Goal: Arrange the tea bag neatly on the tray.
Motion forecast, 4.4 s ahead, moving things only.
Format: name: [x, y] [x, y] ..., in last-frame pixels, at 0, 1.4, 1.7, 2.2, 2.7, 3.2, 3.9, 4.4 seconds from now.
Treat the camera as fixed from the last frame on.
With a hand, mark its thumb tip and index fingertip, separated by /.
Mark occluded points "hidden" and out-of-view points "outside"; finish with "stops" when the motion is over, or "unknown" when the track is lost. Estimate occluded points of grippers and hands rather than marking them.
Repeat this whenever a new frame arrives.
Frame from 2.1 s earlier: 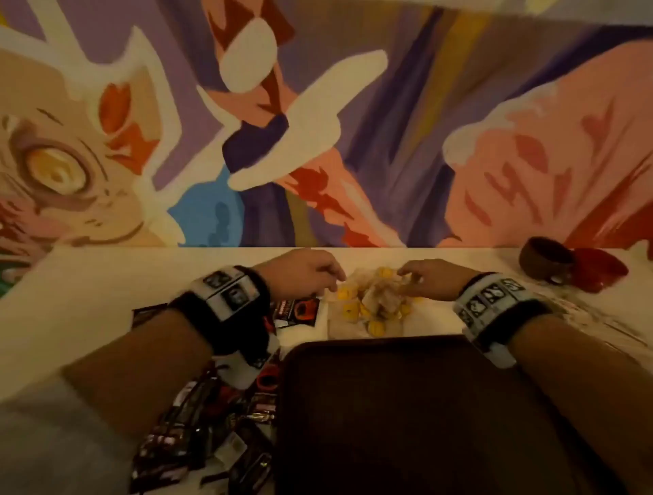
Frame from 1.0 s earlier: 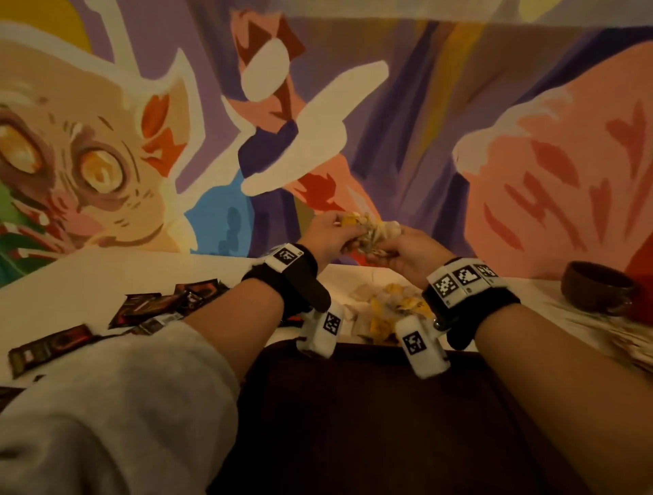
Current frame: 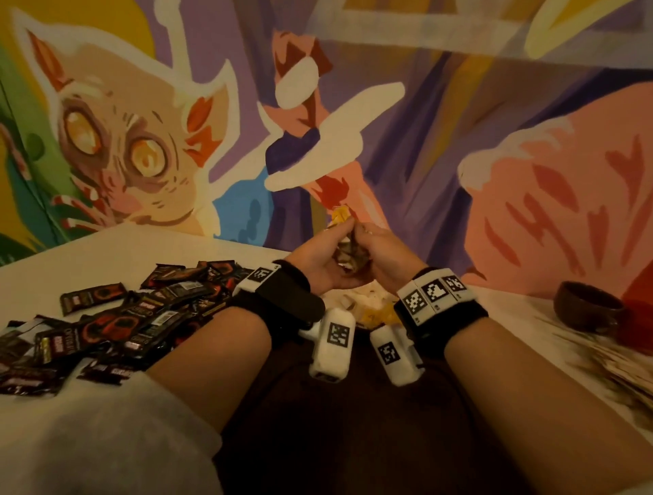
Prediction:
bunch of tea bags with yellow tags: [347, 240] [277, 287] [279, 287] [277, 300] [253, 306] [263, 326] [213, 339] [228, 331]
tea bag with yellow tag: hidden hidden [300, 376] [372, 371] [416, 366] [350, 366] [366, 361] [298, 332]
left hand: [356, 221]/[371, 232] [273, 250]/[293, 264] [273, 249]/[305, 265] [264, 259]/[290, 269] [269, 283]/[275, 268] [263, 252]/[310, 304] [264, 304]/[272, 311] [269, 296]/[271, 314]
right hand: [353, 225]/[338, 224] [326, 317]/[326, 279] [291, 341]/[279, 319] [371, 290]/[353, 295] [404, 295]/[390, 299] [338, 362]/[318, 316] [361, 332]/[354, 314] [298, 303]/[298, 300]

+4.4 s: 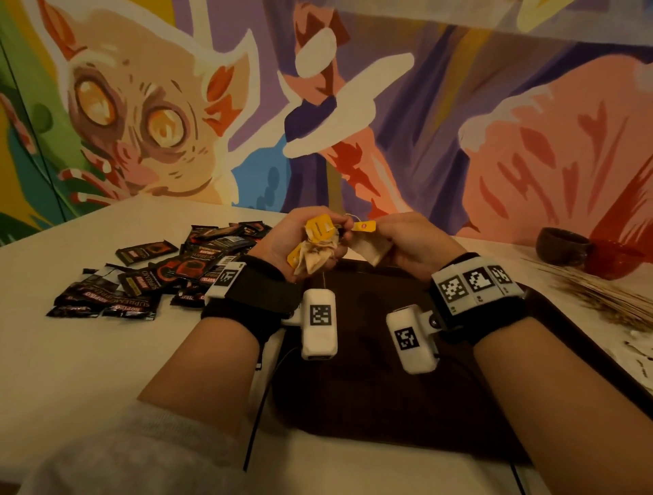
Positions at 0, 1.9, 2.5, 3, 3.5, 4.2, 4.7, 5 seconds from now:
bunch of tea bags with yellow tags: [315, 245] [272, 226] [306, 234] [318, 252] [299, 237] [285, 232] [307, 258] [303, 252]
tea bag with yellow tag: [369, 244] [324, 278] stops
tea bag with yellow tag: hidden hidden hidden [346, 222] [361, 221] [377, 216] [351, 229] [344, 226]
left hand: [345, 217]/[351, 229] [279, 200]/[288, 201] [301, 188]/[332, 209] [336, 197]/[346, 225] [302, 185]/[305, 216] [301, 183]/[316, 187] [344, 217]/[352, 229] [336, 215]/[344, 219]
right hand: [358, 230]/[355, 229] [326, 271]/[327, 266] [318, 213]/[315, 208] [352, 215]/[345, 210] [376, 217]/[372, 205] [383, 225]/[378, 206] [360, 227]/[355, 222] [353, 195]/[346, 197]

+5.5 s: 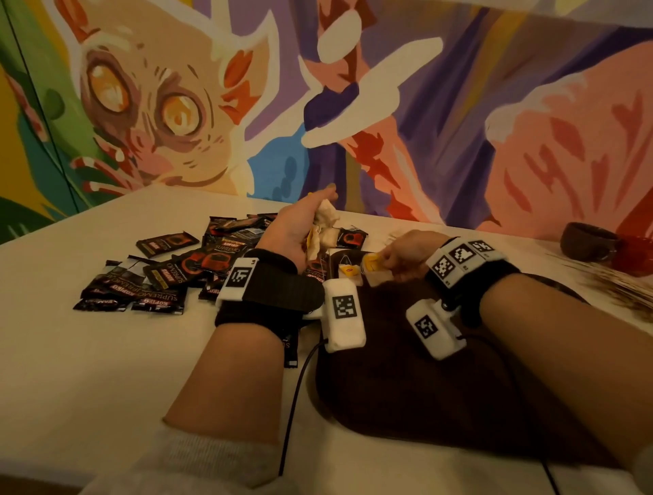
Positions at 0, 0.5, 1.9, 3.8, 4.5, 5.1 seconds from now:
bunch of tea bags with yellow tags: [322, 230] [325, 227] [347, 226] [298, 211] [339, 220] [336, 228]
tea bag with yellow tag: hidden hidden [390, 216] [355, 275] stops
left hand: [337, 186]/[341, 198] [334, 186]/[340, 201] [356, 211]/[351, 203] [299, 167]/[301, 186] [341, 197]/[335, 183] [338, 212]/[334, 193]
right hand: [387, 265]/[375, 262] [382, 275]/[378, 273] [389, 213]/[394, 213] [359, 265]/[359, 264] [364, 199]/[360, 210] [409, 215]/[406, 208]

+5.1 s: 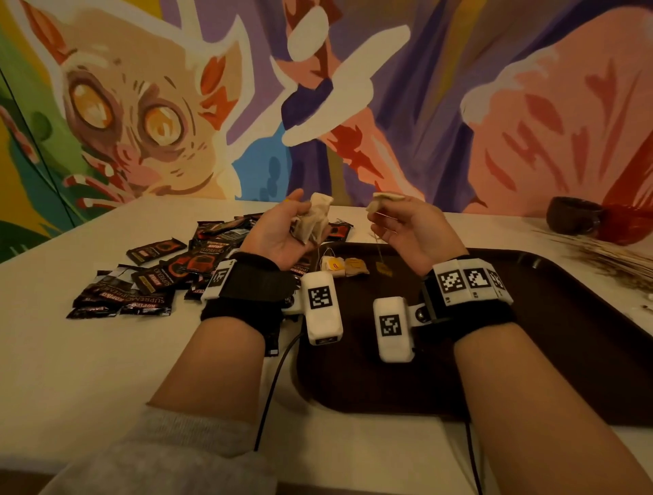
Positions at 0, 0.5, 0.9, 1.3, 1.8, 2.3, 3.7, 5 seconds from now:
bunch of tea bags with yellow tags: [311, 221] [306, 242] [326, 250] [315, 235] [313, 231] [310, 232] [278, 220] [296, 209]
tea bag with yellow tag: [382, 202] [374, 202] [355, 215] [329, 201] [330, 202] [334, 196] [355, 266] [355, 268]
left hand: [310, 206]/[306, 188] [327, 192]/[336, 211] [358, 209]/[360, 217] [327, 193]/[327, 203] [323, 199]/[322, 203] [326, 192]/[331, 203] [281, 182]/[283, 193] [268, 173]/[304, 183]
right hand: [377, 202]/[374, 196] [372, 206]/[363, 195] [360, 209]/[347, 207] [404, 187]/[395, 190] [424, 192]/[410, 169] [415, 185]/[413, 162] [364, 265]/[356, 264] [342, 205]/[343, 209]

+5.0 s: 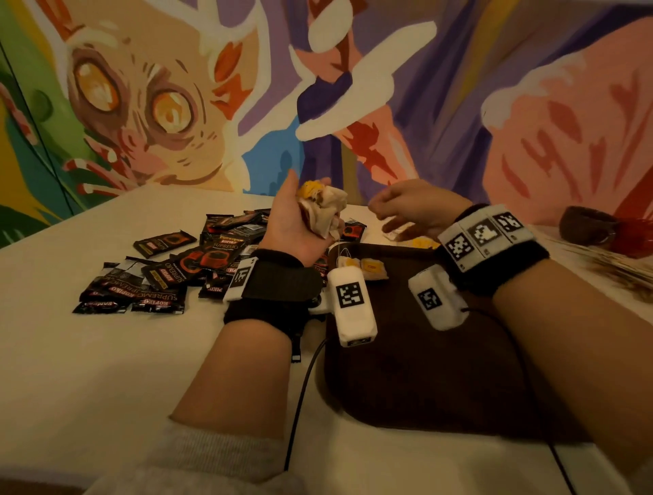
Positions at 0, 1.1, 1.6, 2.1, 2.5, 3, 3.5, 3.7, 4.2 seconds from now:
bunch of tea bags with yellow tags: [320, 208] [330, 231] [356, 257] [344, 242] [308, 230] [308, 235] [303, 234] [308, 233] [316, 223]
tea bag with yellow tag: hidden [409, 205] [407, 225] [386, 210] [359, 246] [348, 266] [348, 271] stops
left hand: [294, 169]/[331, 181] [340, 187]/[344, 207] [388, 216]/[399, 224] [371, 207]/[374, 205] [332, 206]/[335, 198] [324, 201]/[329, 200] [323, 194]/[326, 197] [330, 191]/[334, 198] [314, 177]/[334, 193]
right hand: [367, 206]/[366, 209] [420, 195]/[417, 189] [403, 218]/[408, 210] [389, 197]/[379, 198] [364, 249]/[359, 242] [362, 264]/[353, 261] [356, 275]/[360, 267] [351, 256]/[358, 257] [351, 209]/[326, 235]

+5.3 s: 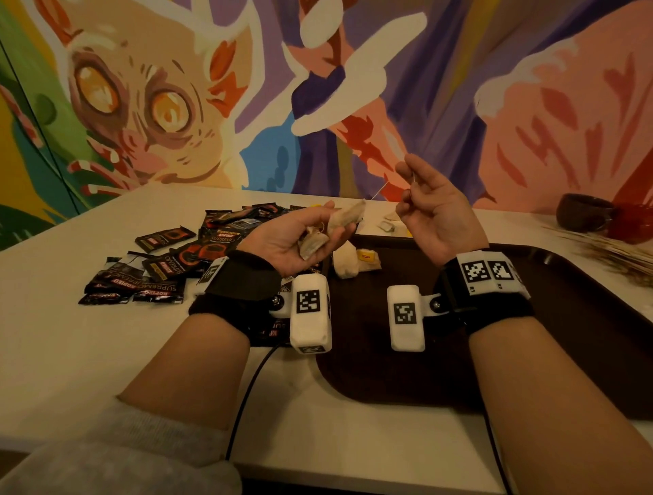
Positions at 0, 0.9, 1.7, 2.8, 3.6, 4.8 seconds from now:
bunch of tea bags with yellow tags: [312, 243] [308, 231] [306, 229] [298, 225] [302, 228] [314, 225]
tea bag with yellow tag: [347, 215] [316, 198] [367, 192] [358, 241] [356, 265] hidden
left hand: [338, 213]/[342, 204] [320, 204]/[334, 200] [324, 196]/[327, 204] [313, 192]/[314, 200] [314, 194]/[318, 202] [304, 182]/[328, 184]
right hand: [409, 188]/[406, 156] [362, 200]/[355, 187] [373, 189]/[369, 184] [355, 242]/[353, 232] [340, 264]/[342, 260] [349, 225]/[350, 224]

